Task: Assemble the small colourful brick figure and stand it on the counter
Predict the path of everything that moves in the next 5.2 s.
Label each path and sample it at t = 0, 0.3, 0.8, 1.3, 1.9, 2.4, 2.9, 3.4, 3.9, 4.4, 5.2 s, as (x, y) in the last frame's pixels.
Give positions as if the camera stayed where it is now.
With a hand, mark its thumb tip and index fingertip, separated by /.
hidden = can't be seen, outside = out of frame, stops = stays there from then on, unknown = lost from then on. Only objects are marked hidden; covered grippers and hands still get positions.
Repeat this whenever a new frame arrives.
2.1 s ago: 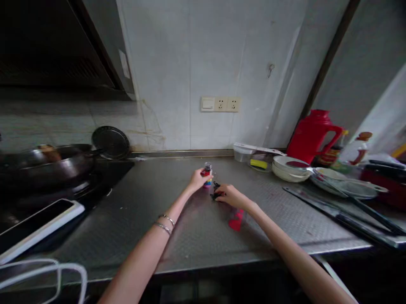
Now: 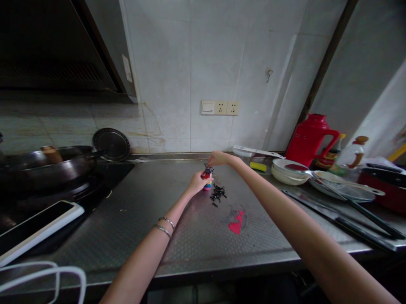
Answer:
right hand: (210, 166)/(210, 167) (210, 162)/(209, 162) (200, 161)/(208, 173) (214, 156)/(213, 158) (219, 187)/(216, 187) (221, 197)/(216, 191) (225, 196)/(222, 195) (226, 194)/(221, 195) (217, 165)/(214, 164) (211, 165)/(207, 167) (211, 162)/(208, 165)

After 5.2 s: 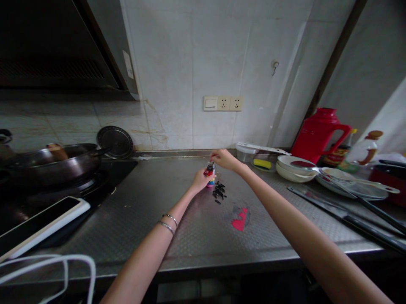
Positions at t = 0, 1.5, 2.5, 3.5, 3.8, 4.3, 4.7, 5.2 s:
right hand: (214, 158)/(210, 161) (222, 183)/(218, 182) (220, 194)/(217, 191) (222, 170)/(220, 167) (218, 161)/(215, 159) (214, 163)/(210, 164) (208, 159)/(210, 161) (212, 151)/(213, 162)

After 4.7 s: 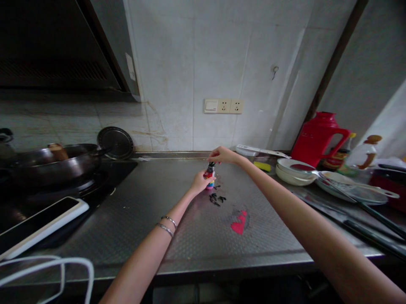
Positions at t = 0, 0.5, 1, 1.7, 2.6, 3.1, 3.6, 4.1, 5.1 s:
right hand: (208, 161)/(210, 163) (212, 153)/(213, 164) (207, 160)/(208, 166) (212, 156)/(212, 166) (219, 189)/(215, 185) (219, 187)/(215, 186) (223, 182)/(218, 180) (216, 164)/(210, 164) (218, 156)/(215, 159)

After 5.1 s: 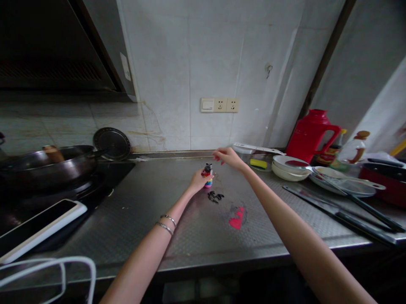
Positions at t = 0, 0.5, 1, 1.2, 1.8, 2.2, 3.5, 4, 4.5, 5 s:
right hand: (215, 154)/(213, 157) (225, 196)/(217, 191) (224, 200)/(213, 192) (222, 197)/(214, 192) (222, 193)/(214, 192) (220, 189)/(214, 186) (209, 163)/(206, 163) (210, 157)/(207, 157) (220, 186)/(216, 182) (218, 201)/(211, 187)

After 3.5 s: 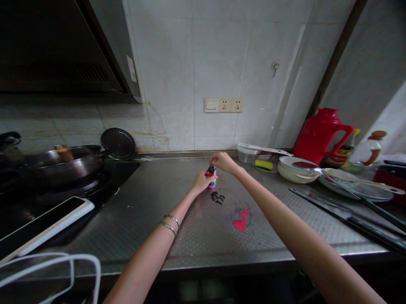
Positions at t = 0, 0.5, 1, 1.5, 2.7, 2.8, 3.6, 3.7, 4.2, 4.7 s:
right hand: (213, 163)/(210, 163) (214, 158)/(211, 157) (224, 187)/(220, 182) (222, 202)/(215, 187) (218, 164)/(215, 156) (216, 163)/(212, 158) (216, 163)/(214, 164) (214, 163)/(214, 165) (210, 158)/(212, 163) (216, 187)/(217, 187)

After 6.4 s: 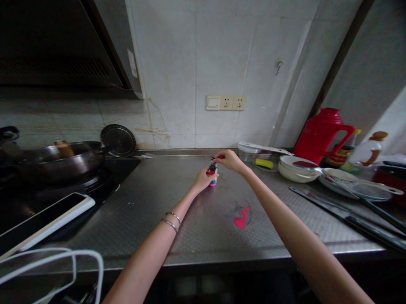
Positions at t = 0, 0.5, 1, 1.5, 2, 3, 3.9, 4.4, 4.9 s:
small clear jar with rainbow label: (213, 177) (213, 177) (213, 177) (213, 177) (214, 177) (198, 176) (200, 179) stops
bunch of small black pieces: (214, 159) (212, 161) (214, 165) (213, 167) (214, 166) (197, 166) (198, 168) stops
left hand: (218, 175)/(216, 172) (218, 175)/(216, 171) (218, 175)/(216, 172) (217, 175)/(216, 173) (219, 176)/(217, 173) (202, 174)/(200, 171) (204, 178)/(202, 175) stops
right hand: (215, 160)/(215, 161) (214, 162)/(213, 162) (216, 154)/(216, 158) (209, 154)/(213, 165) (221, 146)/(219, 158) (211, 177)/(213, 173) (215, 173)/(214, 174) (217, 173)/(217, 174) (213, 175)/(213, 173)

